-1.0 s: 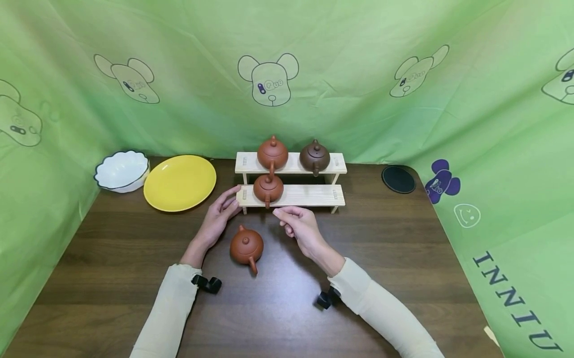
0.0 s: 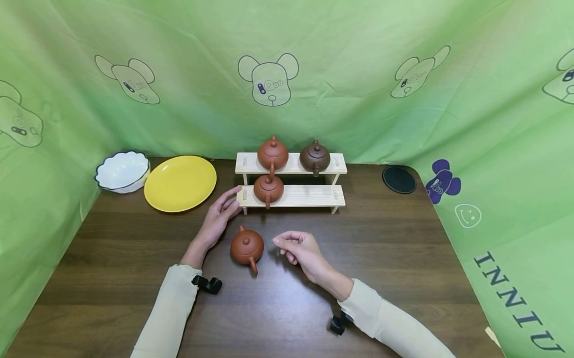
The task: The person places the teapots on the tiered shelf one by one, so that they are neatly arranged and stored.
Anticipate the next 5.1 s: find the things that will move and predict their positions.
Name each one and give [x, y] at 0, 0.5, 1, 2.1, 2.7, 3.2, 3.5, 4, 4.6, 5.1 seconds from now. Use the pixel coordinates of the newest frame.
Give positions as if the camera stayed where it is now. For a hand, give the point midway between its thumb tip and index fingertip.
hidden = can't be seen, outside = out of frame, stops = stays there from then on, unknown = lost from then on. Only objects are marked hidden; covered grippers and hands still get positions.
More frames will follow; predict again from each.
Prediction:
reddish-brown clay teapot: [247, 247] [247, 247] [247, 247] [246, 247] [246, 247] [253, 242] [261, 239] [272, 234] [290, 225] [303, 214]
right hand: [277, 243] [277, 249] [267, 260] [248, 275] [248, 273] [254, 265] [261, 263] [274, 261] [291, 251] [302, 237]

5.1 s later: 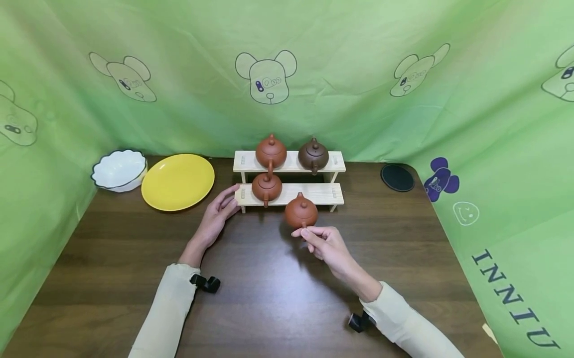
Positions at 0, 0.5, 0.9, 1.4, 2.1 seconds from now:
reddish-brown clay teapot: [301, 213] [309, 202] [311, 195] [311, 190] [314, 186]
right hand: [300, 236] [308, 223] [311, 214] [311, 207] [314, 202]

